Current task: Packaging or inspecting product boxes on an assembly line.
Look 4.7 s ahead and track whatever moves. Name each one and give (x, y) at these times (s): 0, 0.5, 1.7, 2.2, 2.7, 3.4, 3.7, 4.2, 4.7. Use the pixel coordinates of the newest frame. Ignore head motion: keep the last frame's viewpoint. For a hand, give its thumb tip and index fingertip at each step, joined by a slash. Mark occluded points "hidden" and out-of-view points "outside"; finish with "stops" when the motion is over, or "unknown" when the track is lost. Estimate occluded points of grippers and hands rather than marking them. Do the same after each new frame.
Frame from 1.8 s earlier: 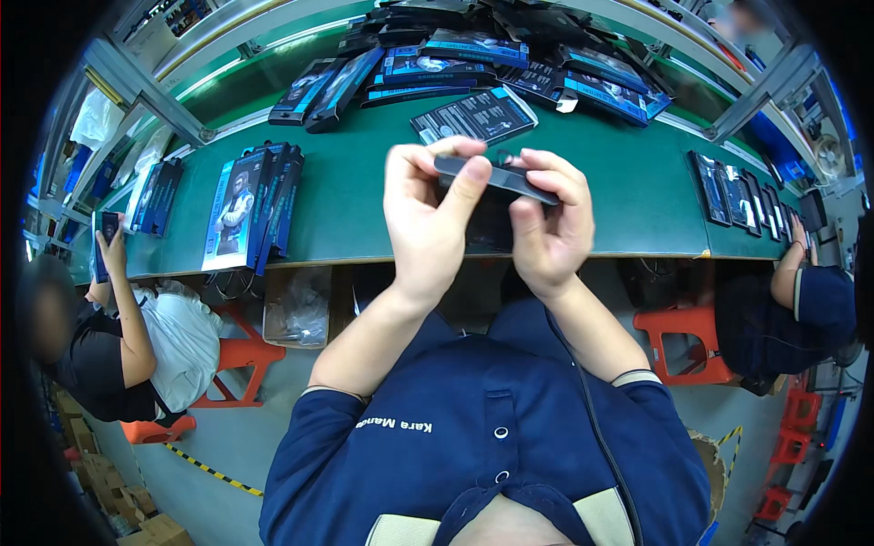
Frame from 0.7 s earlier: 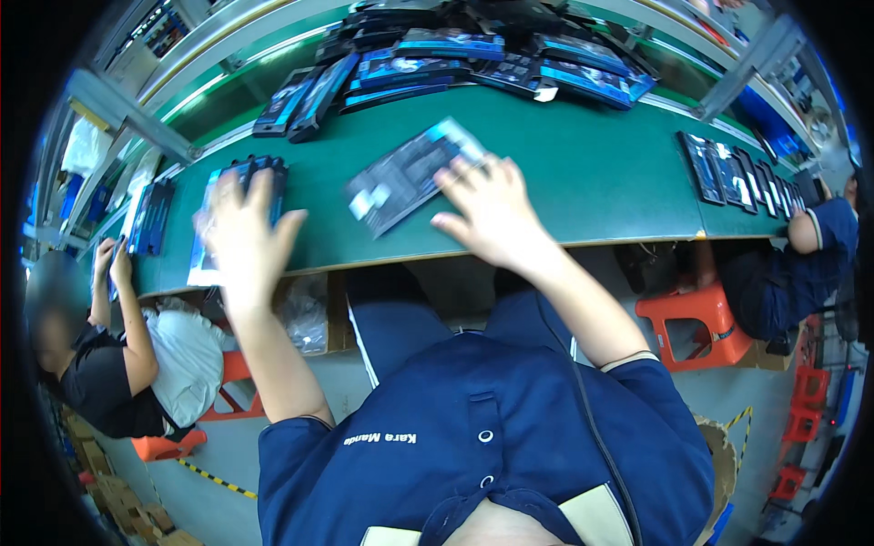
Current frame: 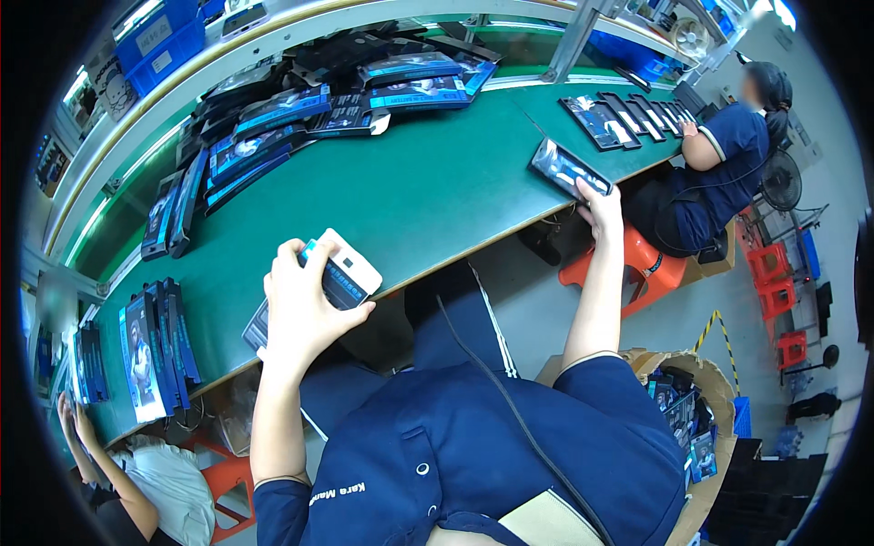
black and blue battery box: (314, 293) (351, 286) (358, 314) (334, 248) (283, 248) (289, 267) (134, 343) (136, 340) (109, 328)
black tray with bagged battery: (569, 171) (423, 229) (466, 243) hidden hidden hidden hidden hidden hidden
stack of battery boxes: (160, 349) (160, 349) (160, 349) (160, 349) (160, 349) (160, 349) (160, 349) (153, 344) (119, 337)
left hand: (358, 311)/(330, 249) (396, 316)/(343, 226) (380, 339)/(301, 213) (399, 267)/(250, 206) (230, 236)/(226, 226) (334, 343)/(269, 263) (162, 372)/(120, 354) (199, 350)/(138, 405) (150, 353)/(107, 383)
right hand: (574, 179)/(595, 174) (468, 211)/(486, 165) (461, 245)/(482, 116) (352, 286)/(358, 244) (305, 253)/(317, 233) (323, 242)/(329, 217) (321, 256)/(323, 244) (320, 264)/(324, 259) (322, 268)/(326, 263)

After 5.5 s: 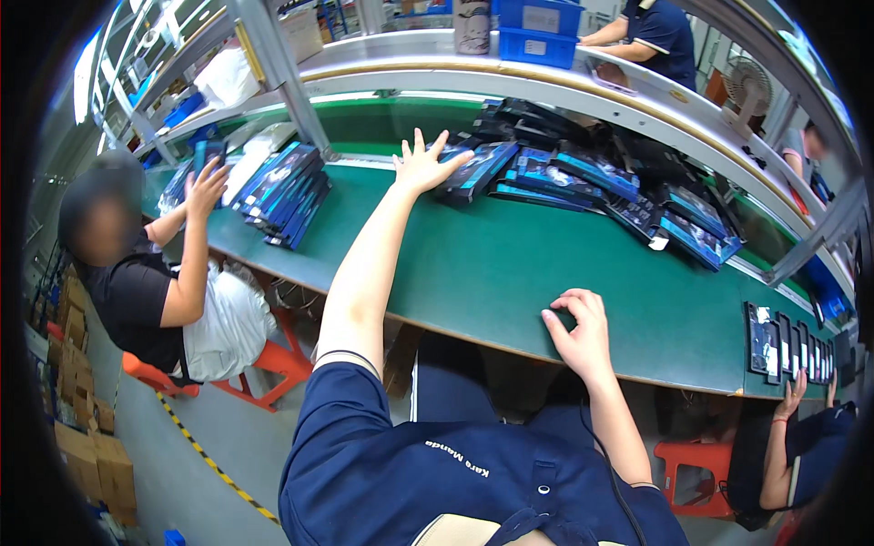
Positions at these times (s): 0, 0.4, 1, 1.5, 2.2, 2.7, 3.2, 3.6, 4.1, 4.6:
black and blue battery box: (448, 153) (416, 195) (518, 312) (461, 180) stops
black and blue battery box: (481, 169) (466, 207) (561, 268) (519, 252) (556, 317) (620, 354) (610, 339) (609, 313) (616, 309) (598, 308)
black tray with bagged battery: (761, 339) (761, 339) (761, 339) (761, 339) (721, 376) (672, 350) (689, 332) hidden hidden hidden
left hand: (470, 163)/(443, 134) (478, 221)/(438, 187) (513, 354)/(542, 283) (561, 298)/(545, 234) (576, 361)/(597, 312) (599, 394)/(648, 296) (622, 373)/(650, 254) (627, 333)/(584, 265) (607, 275)/(592, 260) (588, 377)/(591, 280)
right hand: (550, 315)/(559, 309) (545, 320)/(555, 313) (618, 296)/(637, 282) (644, 316)/(663, 291) (726, 382)/(737, 387) (695, 350)/(709, 327) (660, 337)/(701, 275) (631, 317)/(635, 280) (640, 288)/(657, 288) (597, 291)/(613, 269)

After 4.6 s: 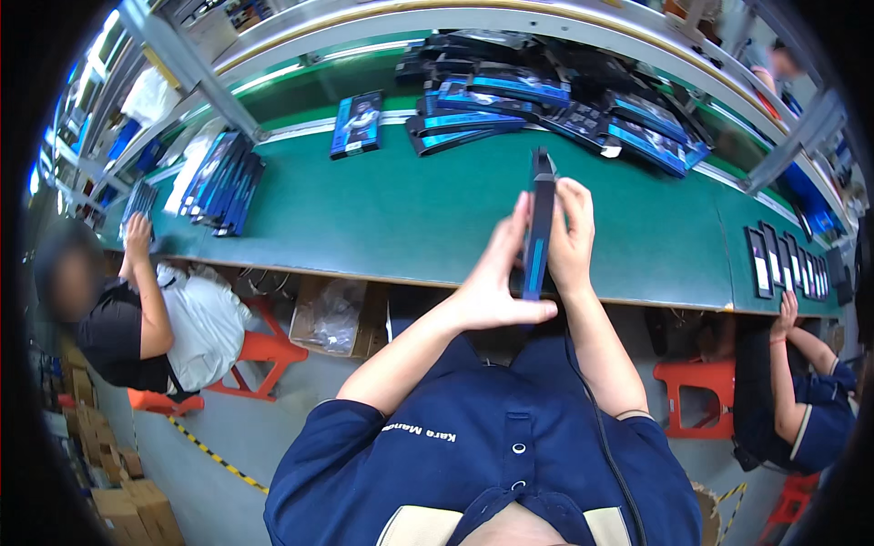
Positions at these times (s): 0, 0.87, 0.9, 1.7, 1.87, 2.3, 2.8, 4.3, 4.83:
black and blue battery box: (356, 124) (359, 179) (362, 190) (495, 174) (492, 149) stops
black and blue battery box: (538, 227) (277, 198) stops
left hand: (543, 304)/(524, 198) (413, 210)/(376, 181) (422, 226)/(381, 196) (506, 207)/(501, 177) (497, 177)/(513, 154) (548, 252)/(569, 243) (604, 311)/(636, 304) (602, 305)/(634, 300) (604, 424)/(644, 429)
right hand: (540, 210)/(555, 184) (521, 232)/(525, 224) (520, 232)/(524, 225) (580, 209)/(580, 207) (554, 212)/(554, 211) (658, 307)/(659, 303) outside outside outside

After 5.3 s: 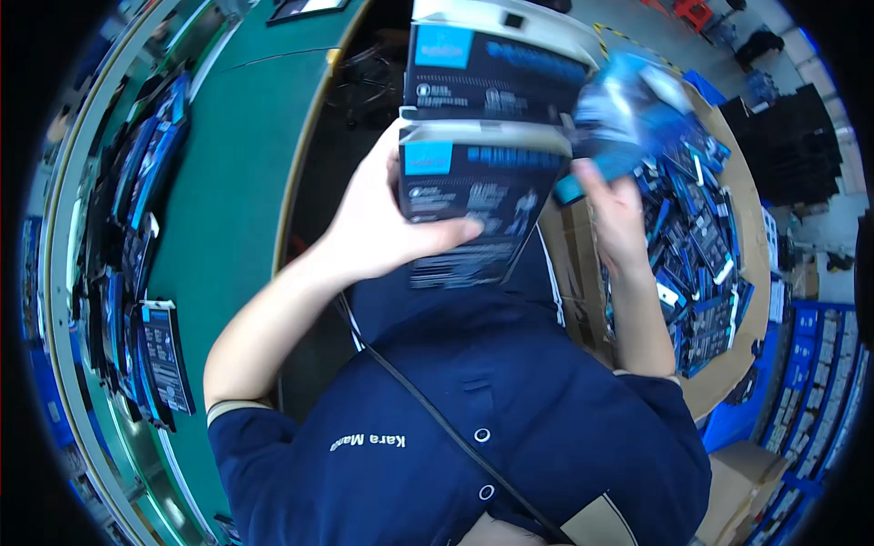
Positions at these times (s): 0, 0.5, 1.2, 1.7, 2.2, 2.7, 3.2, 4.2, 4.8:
bunch of empty battery boxes: (492, 157) (452, 180) (217, 164) (114, 331) (113, 287) (111, 304) (111, 292) hidden hidden
bunch of empty battery boxes: hidden hidden hidden hidden hidden hidden hidden (581, 252) (600, 251)
left hand: (478, 239)/(466, 138) (419, 197)/(445, 170) (219, 155)/(278, 104) (100, 355)/(101, 327) (106, 340)/(119, 337) (163, 257)/(147, 219) (151, 222)/(122, 209) (246, 214)/(230, 188) unknown
right hand: (571, 176)/(563, 157) (577, 201)/(544, 190) (586, 241)/(599, 234) (591, 247)/(602, 233) (597, 274)/(604, 256) (557, 262)/(560, 241) (519, 234)/(518, 213) (559, 306)/(580, 266) (587, 293)/(607, 260)

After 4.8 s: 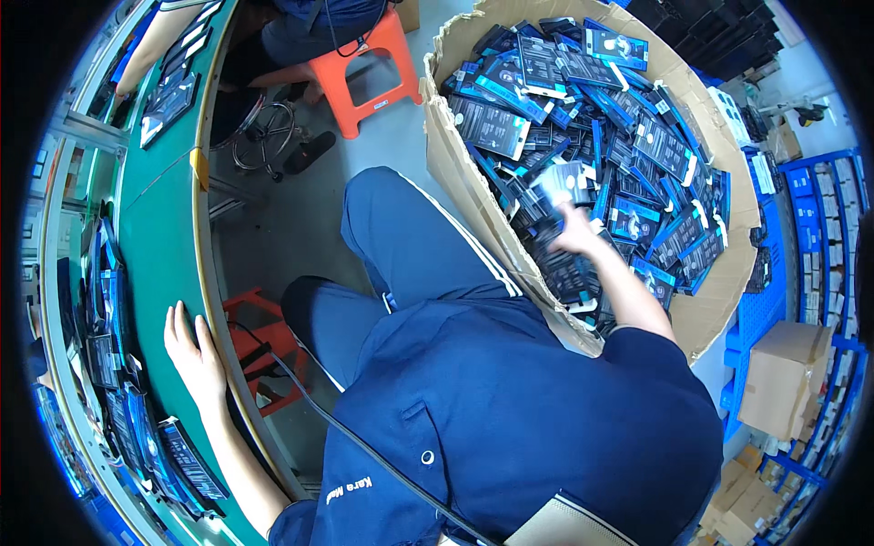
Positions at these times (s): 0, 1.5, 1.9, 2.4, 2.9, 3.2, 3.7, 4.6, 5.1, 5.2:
bunch of empty battery boxes: (549, 202) (608, 121) (517, 201) (505, 196) (562, 181) (629, 52) (69, 318) (152, 419) hidden hidden
black and blue battery box: hidden hidden hidden hidden hidden hidden hidden (147, 441) (184, 469) (198, 446)
black and blue battery box: hidden hidden hidden hidden hidden hidden hidden (127, 363) (165, 323) (170, 328)
right hand: (551, 251)/(561, 208) (597, 154)/(627, 125) (517, 247)/(538, 207) (509, 235)/(513, 190) (559, 207)/(574, 173) (612, 107)/(638, 79) (131, 302)/(91, 292) (152, 163)/(152, 132) (201, 274)/(154, 247) (241, 291)/(174, 286)

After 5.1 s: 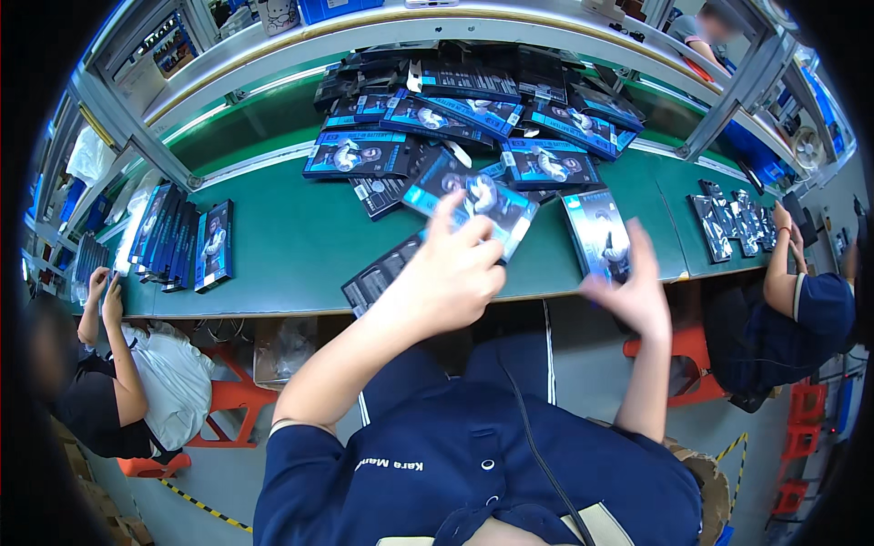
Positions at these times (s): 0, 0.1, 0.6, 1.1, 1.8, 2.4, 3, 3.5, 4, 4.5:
black and blue battery box: (471, 202) (470, 215) (451, 173) stops
black and blue battery box: (598, 239) (596, 248) (488, 104) (475, 108) stops
black and blue battery box: (392, 273) (392, 273) (392, 273) (466, 244) (494, 269) (425, 265) (453, 238) (459, 244) (447, 245) (287, 257)
black tray with bagged battery: (710, 227) (710, 227) (710, 227) (664, 238) (558, 252) (523, 226) hidden hidden hidden hidden
black and blue battery box: hidden hidden hidden hidden hidden hidden (559, 228) (559, 228) (559, 228) (535, 227)
left hand: (475, 284)/(477, 283) (494, 276)/(498, 273) (500, 227)/(503, 190) (486, 288)/(488, 233) (509, 313)/(505, 215) (505, 295)/(481, 165) (462, 228)/(411, 206) (438, 222)/(407, 213) (449, 293)/(437, 202) (353, 247)/(331, 218)
right hand: (607, 270)/(639, 222) (583, 307)/(608, 240) (607, 155)/(617, 127) (674, 250)/(683, 249) (590, 251)/(592, 222) (556, 215)/(593, 139) (481, 216)/(491, 184) (447, 257)/(504, 223) (467, 220)/(494, 191) (563, 245)/(590, 248)

